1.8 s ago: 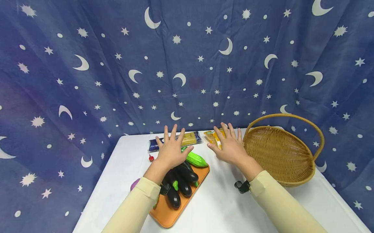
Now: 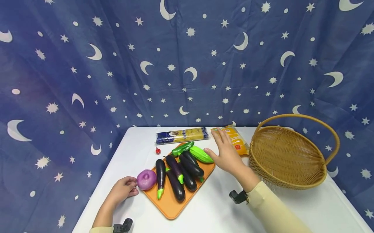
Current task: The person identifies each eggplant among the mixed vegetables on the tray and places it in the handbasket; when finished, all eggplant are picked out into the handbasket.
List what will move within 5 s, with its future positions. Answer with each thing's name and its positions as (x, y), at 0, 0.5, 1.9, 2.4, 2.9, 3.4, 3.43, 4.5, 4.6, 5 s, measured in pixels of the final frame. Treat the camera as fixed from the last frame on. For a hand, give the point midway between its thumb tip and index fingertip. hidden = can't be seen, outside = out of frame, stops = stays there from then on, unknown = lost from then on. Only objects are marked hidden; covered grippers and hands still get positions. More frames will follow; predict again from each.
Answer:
dark purple eggplant: (192, 166) (192, 166) (192, 166) (191, 165) (192, 165) (194, 163) (194, 163) (205, 154) (207, 153) (217, 149)
right hand: (207, 140) (199, 147) (194, 168) (195, 170) (195, 169) (198, 166) (198, 166) (211, 158) (213, 157) (223, 153)

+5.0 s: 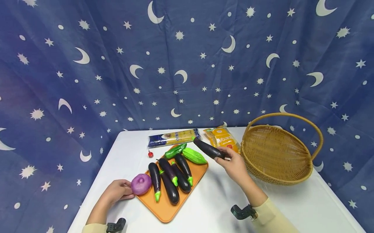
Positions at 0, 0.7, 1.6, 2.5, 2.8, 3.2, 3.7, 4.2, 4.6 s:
dark purple eggplant: (209, 150) (230, 144) (256, 146) (272, 155) (273, 160) (270, 167) (269, 165) stops
right hand: (215, 154) (238, 150) (264, 153) (280, 161) (277, 164) (274, 168) (274, 165) (263, 152) (250, 148)

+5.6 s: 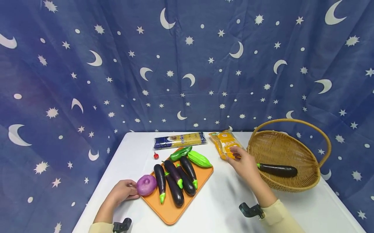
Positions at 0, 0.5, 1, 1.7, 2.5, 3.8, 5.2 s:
dark purple eggplant: (189, 170) (189, 170) (189, 170) (189, 170) (189, 169) (190, 168) (205, 159)
right hand: (227, 153) (213, 154) (201, 157) (193, 164) (189, 168) (192, 167) (207, 159)

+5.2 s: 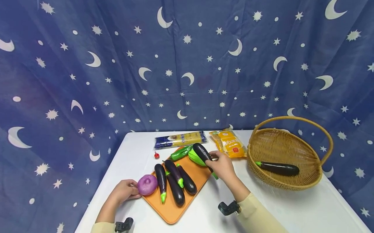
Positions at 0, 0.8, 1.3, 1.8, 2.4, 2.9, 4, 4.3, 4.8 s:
dark purple eggplant: (205, 158) (213, 155) (222, 152) (232, 152) (247, 153) (262, 154) (281, 157) (279, 160) (277, 165)
right hand: (207, 158) (216, 154) (225, 152) (234, 151) (250, 153) (264, 154) (283, 156) (282, 159) (278, 164)

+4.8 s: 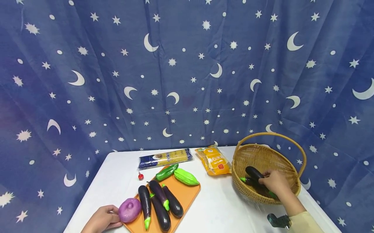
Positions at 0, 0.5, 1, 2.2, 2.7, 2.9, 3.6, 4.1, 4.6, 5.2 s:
dark purple eggplant: (259, 180) (255, 182) (250, 185) stops
right hand: (261, 179) (263, 178) (262, 166) (243, 151) (231, 153) (225, 157) (208, 166) (200, 170) (194, 174) (187, 180)

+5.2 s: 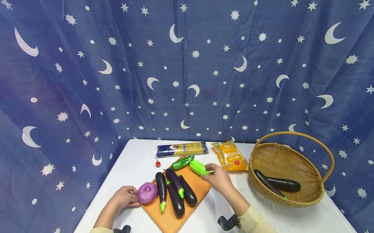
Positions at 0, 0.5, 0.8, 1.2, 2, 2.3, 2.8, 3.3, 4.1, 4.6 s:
dark purple eggplant: (188, 191) (188, 191) (188, 191) (188, 191) (187, 190) (187, 190) (188, 189) (191, 184) (198, 179) (202, 174)
right hand: (202, 172) (197, 176) (194, 180) (191, 183) (186, 191) (186, 192) (188, 191) (192, 188) (199, 182) (204, 177)

